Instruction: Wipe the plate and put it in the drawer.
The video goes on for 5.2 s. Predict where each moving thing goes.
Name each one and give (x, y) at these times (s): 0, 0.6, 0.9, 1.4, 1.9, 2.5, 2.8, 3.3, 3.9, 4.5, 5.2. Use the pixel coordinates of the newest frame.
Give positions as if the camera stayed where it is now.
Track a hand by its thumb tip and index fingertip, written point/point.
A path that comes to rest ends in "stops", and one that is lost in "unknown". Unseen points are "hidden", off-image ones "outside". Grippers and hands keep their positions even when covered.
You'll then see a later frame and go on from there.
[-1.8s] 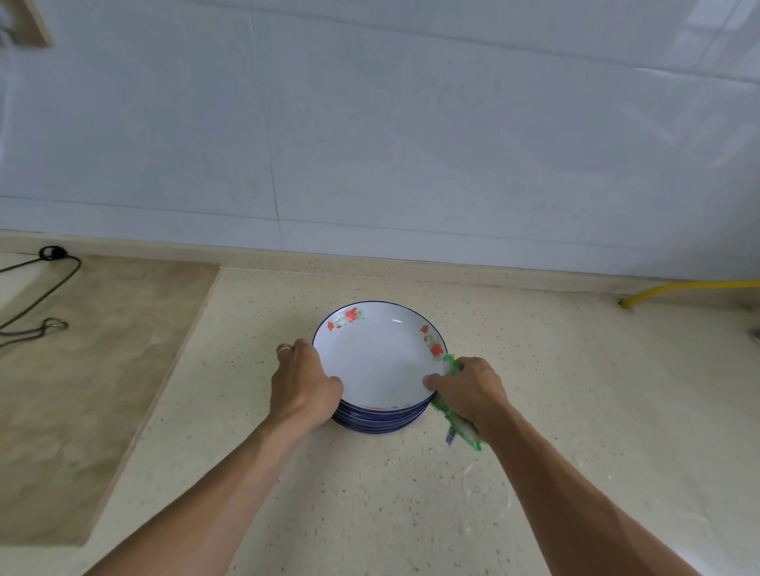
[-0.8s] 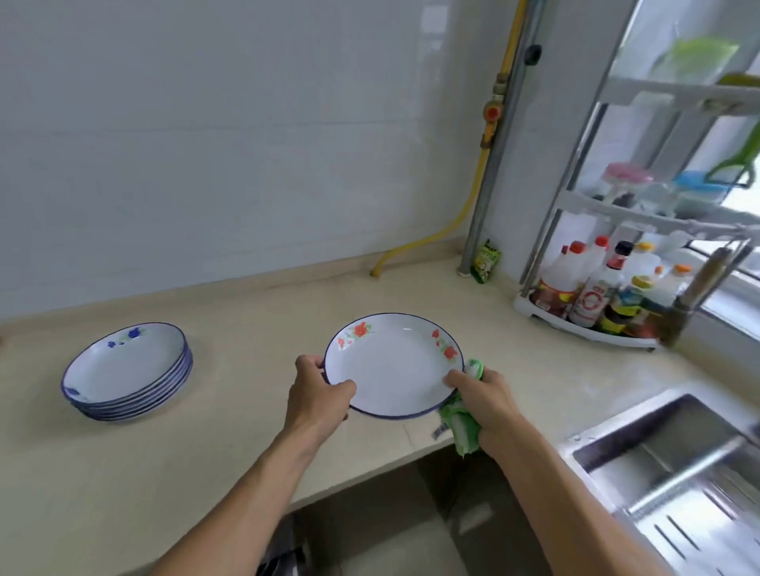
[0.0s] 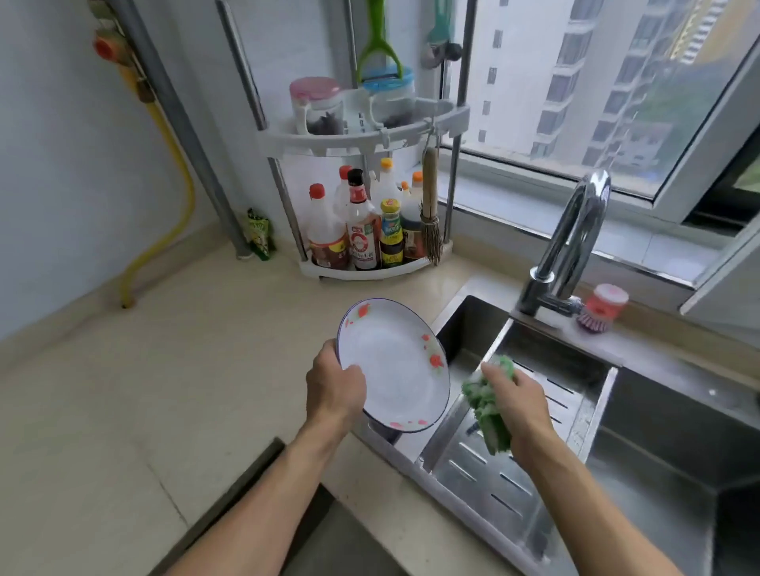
white plate with red flowers: (393, 365) (434, 342) (431, 356) (453, 367) (428, 360) (434, 373) (437, 368) (416, 341) (409, 334) stops
green and white dishcloth: (488, 406) (503, 373) (475, 318) (440, 329) (412, 359) (421, 318) (427, 329) (415, 362) (434, 350) (439, 354) (426, 345)
left hand: (349, 372)/(356, 348) (401, 329)/(400, 297) (403, 329)/(386, 300) (401, 310)/(413, 324) (379, 308)/(389, 332) (386, 311)/(402, 318) (389, 308)/(400, 312) (363, 300)/(370, 302) (359, 298)/(364, 297) (355, 299)/(345, 298) (355, 318)/(343, 290)
right hand: (482, 365)/(477, 381) (504, 350)/(495, 356) (465, 340)/(443, 321) (419, 350)/(398, 312) (404, 397)/(367, 394) (410, 344)/(399, 307) (407, 348)/(380, 323) (408, 419)/(378, 367) (451, 407)/(410, 345) (457, 381)/(442, 379) (422, 364)/(400, 339)

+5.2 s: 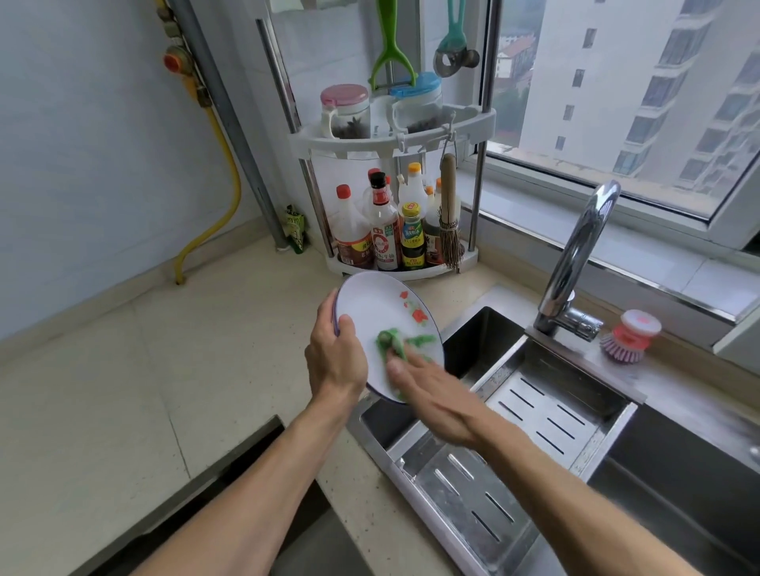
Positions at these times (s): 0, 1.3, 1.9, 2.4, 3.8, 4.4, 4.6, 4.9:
white plate with red flowers: (387, 335) (374, 338) (384, 346) (394, 340) (408, 397) (408, 383) (402, 392) (423, 376)
green and white dishcloth: (403, 346) (390, 367) (427, 347) (429, 364) (432, 336) (449, 344) (412, 327) (473, 363)
left hand: (339, 311)/(334, 284) (325, 306)/(334, 296) (336, 300)/(348, 293) (342, 306)/(359, 298) (424, 388)/(417, 359) (415, 391)/(414, 355) (423, 388)/(416, 355) (423, 392)/(421, 344)
right hand: (389, 362)/(383, 337) (377, 387)/(372, 376) (421, 374)/(410, 343) (427, 425)/(401, 374) (436, 329)/(448, 286) (454, 315)/(435, 312) (417, 333)/(413, 309) (480, 320)/(453, 331)

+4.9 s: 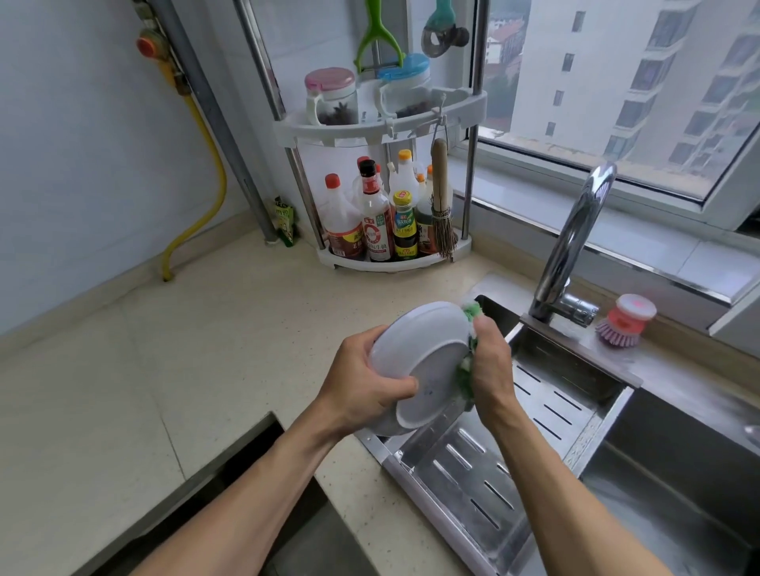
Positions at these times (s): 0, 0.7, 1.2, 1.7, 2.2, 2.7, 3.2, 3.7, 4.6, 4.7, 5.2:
white plate with red flowers: (418, 368) (399, 385) (390, 380) (395, 372) (394, 377) (389, 373) (386, 382) (386, 380) (392, 381) (389, 377) (395, 374)
green and white dishcloth: (469, 353) (427, 334) (411, 328) (447, 330) (405, 317) (422, 322) (406, 305) (391, 315) (400, 300) (383, 307) (431, 322)
left hand: (419, 384)/(416, 335) (416, 386)/(413, 347) (411, 383)/(409, 336) (402, 368)/(407, 322) (414, 372)/(404, 335) (410, 377)/(403, 333) (390, 380)/(396, 341) (405, 376)/(400, 342) (401, 381)/(402, 339) (401, 374)/(402, 336) (408, 377)/(402, 333)
right hand: (475, 309)/(448, 321) (428, 307)/(412, 303) (418, 305)/(404, 297) (434, 280)/(419, 302) (409, 304)/(398, 288) (426, 296)/(408, 300) (398, 295)/(393, 305) (395, 309)/(385, 292) (395, 300)/(386, 294) (392, 310)/(381, 288) (428, 293)/(410, 293)

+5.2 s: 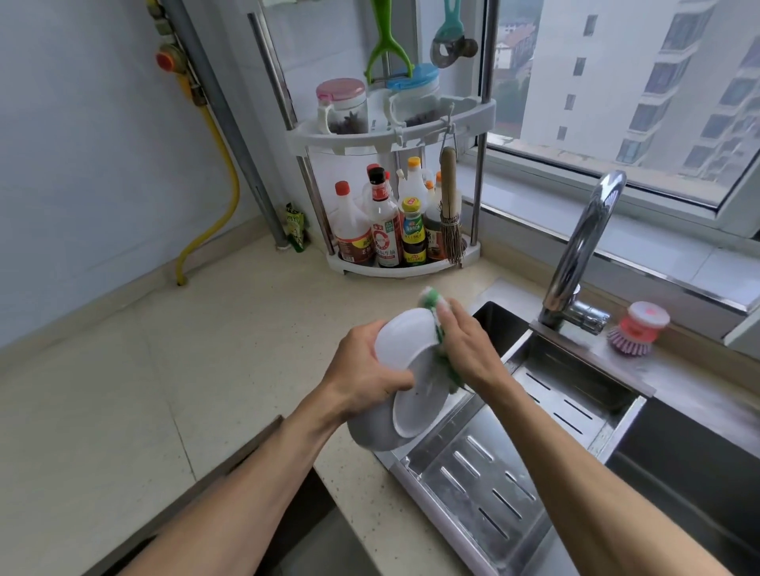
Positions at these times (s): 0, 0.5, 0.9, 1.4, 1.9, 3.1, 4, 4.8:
white plate with red flowers: (403, 380) (391, 342) (387, 337) (410, 359) (369, 311) outside outside outside
green and white dishcloth: (439, 329) (426, 322) (410, 306) (448, 316) (406, 334) outside outside outside
left hand: (415, 383)/(410, 339) (389, 330)/(368, 306) (396, 324)/(374, 300) (407, 350)/(394, 312) (371, 300)/(337, 297) outside outside outside
right hand: (436, 300)/(418, 300) (425, 320)/(423, 297) (395, 318)/(401, 279) (451, 292)/(432, 291) (402, 335)/(434, 309) outside outside outside

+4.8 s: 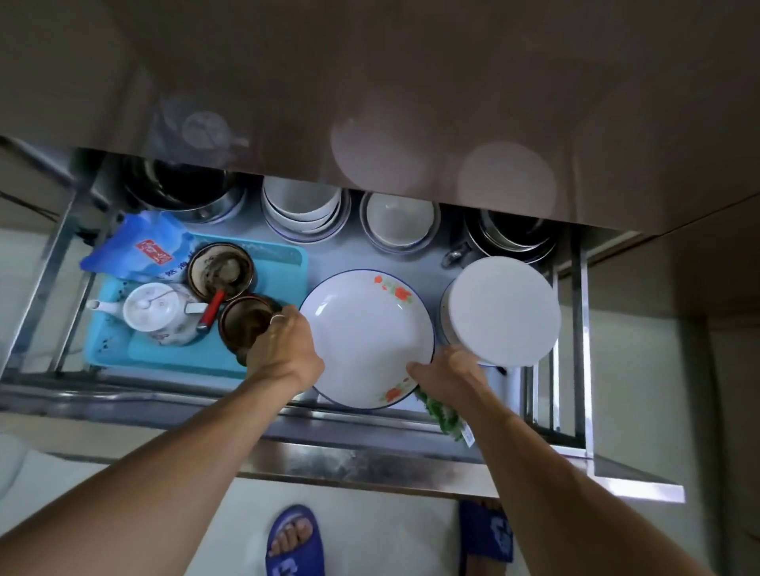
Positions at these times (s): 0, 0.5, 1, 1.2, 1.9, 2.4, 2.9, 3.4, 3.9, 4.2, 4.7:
green and white dishcloth: (443, 413) (443, 410) (435, 413) (433, 410) (428, 419) (612, 376) hidden hidden hidden hidden hidden
left hand: (309, 356)/(292, 323) (332, 364)/(310, 327) (331, 357)/(311, 324) (333, 353)/(309, 313) (346, 342)/(327, 322) (372, 375)/(324, 320) unknown
right hand: (410, 364)/(428, 365) (415, 355)/(432, 361) (408, 358)/(425, 367) (408, 356)/(423, 366) (413, 364)/(424, 376) (509, 298)/(512, 332) unknown

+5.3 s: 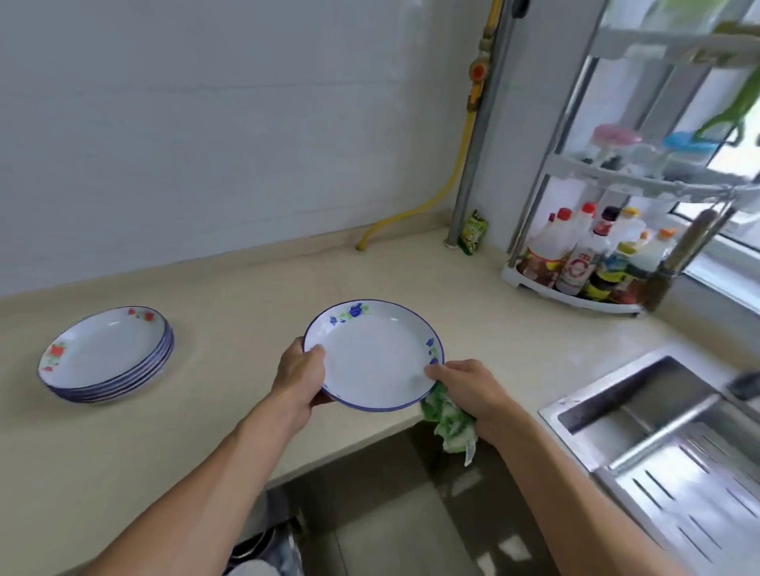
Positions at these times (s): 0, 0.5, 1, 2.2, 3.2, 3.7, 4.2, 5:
white plate with blue flowers: (374, 354) (565, 374) (691, 405) (710, 430) (714, 419) (735, 399) (739, 386) (732, 402)
green and white dishcloth: (450, 422) (667, 466) outside (678, 383) (675, 378) (701, 388) (697, 412) (692, 395)
left hand: (316, 349)/(324, 335) (512, 353)/(517, 349) (658, 362)/(655, 352) (671, 356)/(663, 382) (677, 346)/(675, 373) (690, 337)/(695, 369) (699, 326)/(706, 358) (677, 334)/(687, 367)
right hand: (424, 371)/(423, 385) (661, 411)/(649, 439) (751, 435)/(758, 443) (679, 410)/(671, 362) (693, 407)/(662, 366) (689, 408)/(663, 364) (710, 435)/(673, 401) (701, 403)/(686, 364)

